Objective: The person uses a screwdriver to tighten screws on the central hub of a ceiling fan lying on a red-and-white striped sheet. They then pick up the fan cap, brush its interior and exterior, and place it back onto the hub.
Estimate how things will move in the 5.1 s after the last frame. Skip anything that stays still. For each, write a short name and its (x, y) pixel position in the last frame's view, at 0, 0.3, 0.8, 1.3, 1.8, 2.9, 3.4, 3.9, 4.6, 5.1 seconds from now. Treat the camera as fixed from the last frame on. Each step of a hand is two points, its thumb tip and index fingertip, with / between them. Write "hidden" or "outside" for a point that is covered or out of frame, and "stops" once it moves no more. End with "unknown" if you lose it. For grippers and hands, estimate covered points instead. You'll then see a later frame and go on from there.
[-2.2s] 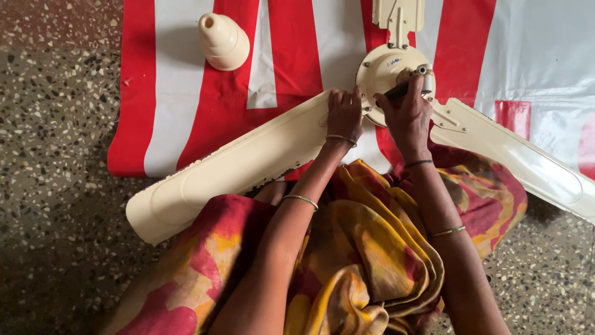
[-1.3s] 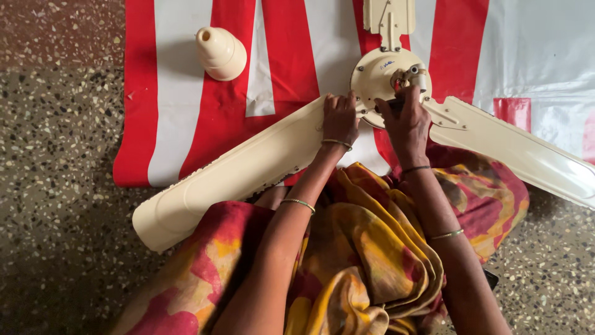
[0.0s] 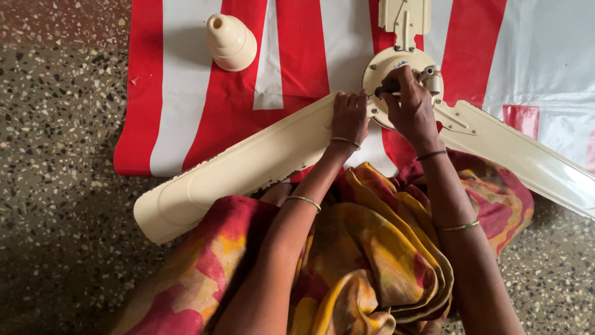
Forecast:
black-handled screwdriver: (388, 88) (394, 88) (460, 47) (447, 31) (438, 32) (435, 30) (438, 27) (424, 26) (421, 27) (415, 28)
right hand: (383, 90)/(391, 78) (381, 88)/(404, 76) (458, 47)/(475, 37) (446, 31)/(457, 22) (439, 34)/(449, 22) (439, 34)/(446, 25) (438, 30)/(456, 11) (426, 24)/(438, 17) (426, 30)/(437, 14) (423, 35)/(428, 19)

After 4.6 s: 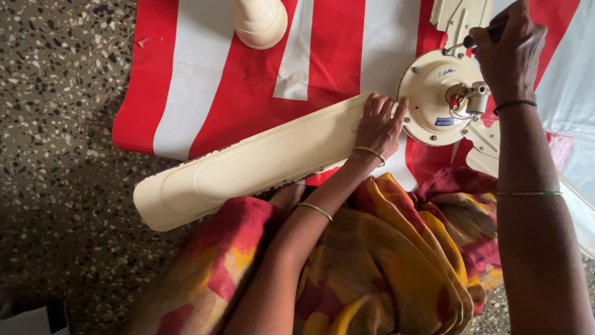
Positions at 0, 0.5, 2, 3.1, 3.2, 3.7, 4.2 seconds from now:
black-handled screwdriver: (478, 37) (474, 39) (472, 49) (431, 113) (430, 112) (433, 109) (430, 106)
right hand: (482, 41)/(502, 26) (481, 48)/(493, 31) (473, 42)/(496, 45) (431, 117)/(437, 106) (427, 115)/(439, 106) (423, 109)/(442, 97) (420, 103)/(439, 95)

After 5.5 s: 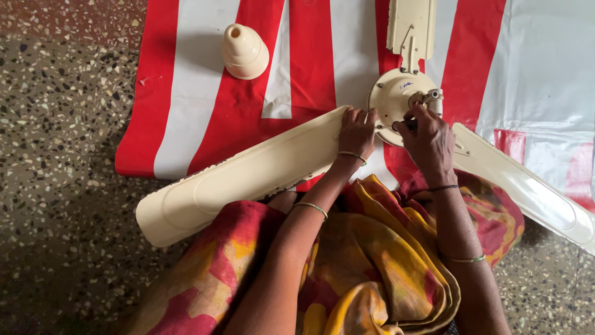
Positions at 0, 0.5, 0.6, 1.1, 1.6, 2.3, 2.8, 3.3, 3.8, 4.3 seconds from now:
black-handled screwdriver: (406, 125) (404, 123) (404, 123) (400, 122) (401, 127) (396, 127) (400, 127) (476, 128) (470, 129) (462, 125)
left hand: (368, 129)/(373, 109) (370, 129)/(373, 109) (369, 129)/(373, 108) (368, 129)/(371, 108) (369, 131)/(373, 109) (366, 130)/(370, 109) (366, 133)/(368, 110) (363, 135)/(366, 110) (360, 138)/(366, 112) (359, 139)/(364, 111)
right hand: (396, 125)/(408, 117) (394, 125)/(407, 117) (394, 125)/(406, 117) (391, 121)/(404, 124) (399, 131)/(411, 109) (396, 131)/(404, 116) (396, 127)/(408, 116) (479, 128)/(498, 120) (469, 127)/(486, 120) (462, 124)/(478, 114)

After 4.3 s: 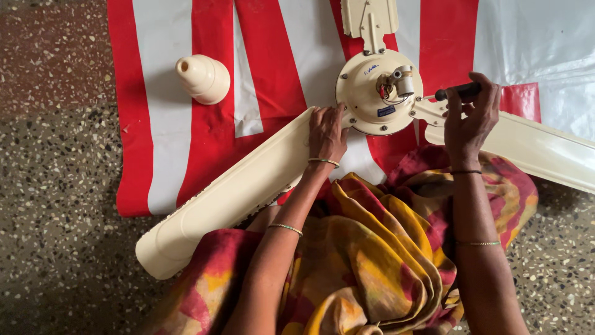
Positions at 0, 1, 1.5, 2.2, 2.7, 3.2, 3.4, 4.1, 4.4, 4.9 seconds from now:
black-handled screwdriver: (452, 93) (443, 89) (444, 95) (442, 97) (441, 97) (445, 103) (447, 111) (434, 113) stops
right hand: (452, 92)/(467, 77) (439, 89)/(453, 77) (443, 98)/(467, 70) (440, 98)/(453, 82) (436, 101)/(457, 85) (433, 100)/(458, 91) (441, 107)/(466, 101) (431, 112)/(452, 93) (420, 110)/(443, 99) (429, 106)/(447, 98)

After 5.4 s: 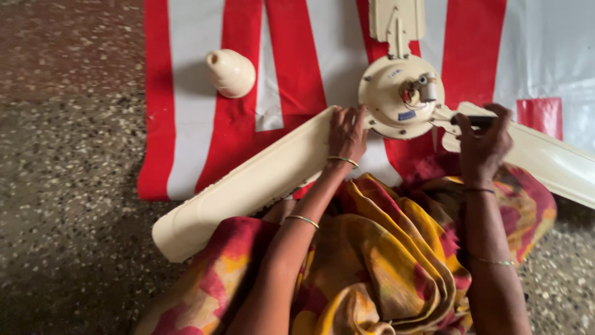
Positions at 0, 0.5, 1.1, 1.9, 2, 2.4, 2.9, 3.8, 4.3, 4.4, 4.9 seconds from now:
black-handled screwdriver: (467, 120) (422, 168) (404, 161) (397, 139) stops
cream conical fan cap: (231, 73) (231, 73) (218, 80) (230, 63) (230, 67) (232, 79) (235, 90) (241, 29) (292, 175) (310, 183) (331, 199)
left hand: (366, 131)/(362, 104) (342, 110)/(335, 92) (216, 70)/(174, 40) (234, 70)/(206, 49) (233, 68)/(204, 54) (236, 75)/(207, 68) (245, 86)/(210, 75) (249, 65)/(248, 13) (297, 211)/(318, 163) (314, 218)/(334, 171) (328, 232)/(360, 189)
right hand: (459, 116)/(485, 107) (427, 162)/(429, 161) (413, 169)/(420, 162) (512, 325)/(516, 323) (510, 324)/(510, 323) (509, 319)/(508, 318) (504, 309)/(507, 308) (553, 182)/(563, 180) (490, 124)/(497, 139) (508, 133)/(511, 142) (448, 144)/(460, 116)

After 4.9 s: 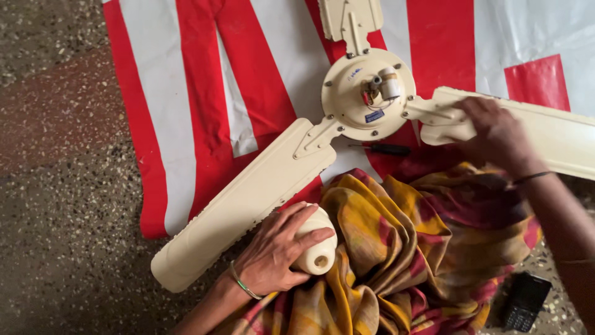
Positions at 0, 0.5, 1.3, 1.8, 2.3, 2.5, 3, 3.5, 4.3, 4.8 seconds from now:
cream conical fan cap: (311, 239) (309, 248) (310, 254) (305, 262) (314, 273) (324, 272) (264, 196) (252, 205) (267, 206) (266, 203)
small red-handled brush: hidden hidden hidden hidden hidden hidden (409, 171) (299, 220) (311, 205) (306, 216)
left hand: (309, 278)/(331, 231) (307, 285)/(328, 240) (304, 293)/(329, 247) (291, 297)/(327, 257) (300, 308)/(339, 268) (307, 308)/(348, 267) (227, 206)/(261, 180) (205, 210)/(244, 179) (213, 197)/(270, 175) (216, 194)/(265, 172)
right hand: (453, 143)/(460, 109) (448, 147)/(440, 82) (406, 157)/(412, 150) (427, 167)/(455, 139) (416, 169)/(432, 138) (407, 186)/(399, 164) (430, 206)/(419, 191) (319, 228)/(315, 216) (339, 225)/(316, 210) (343, 236)/(322, 228)

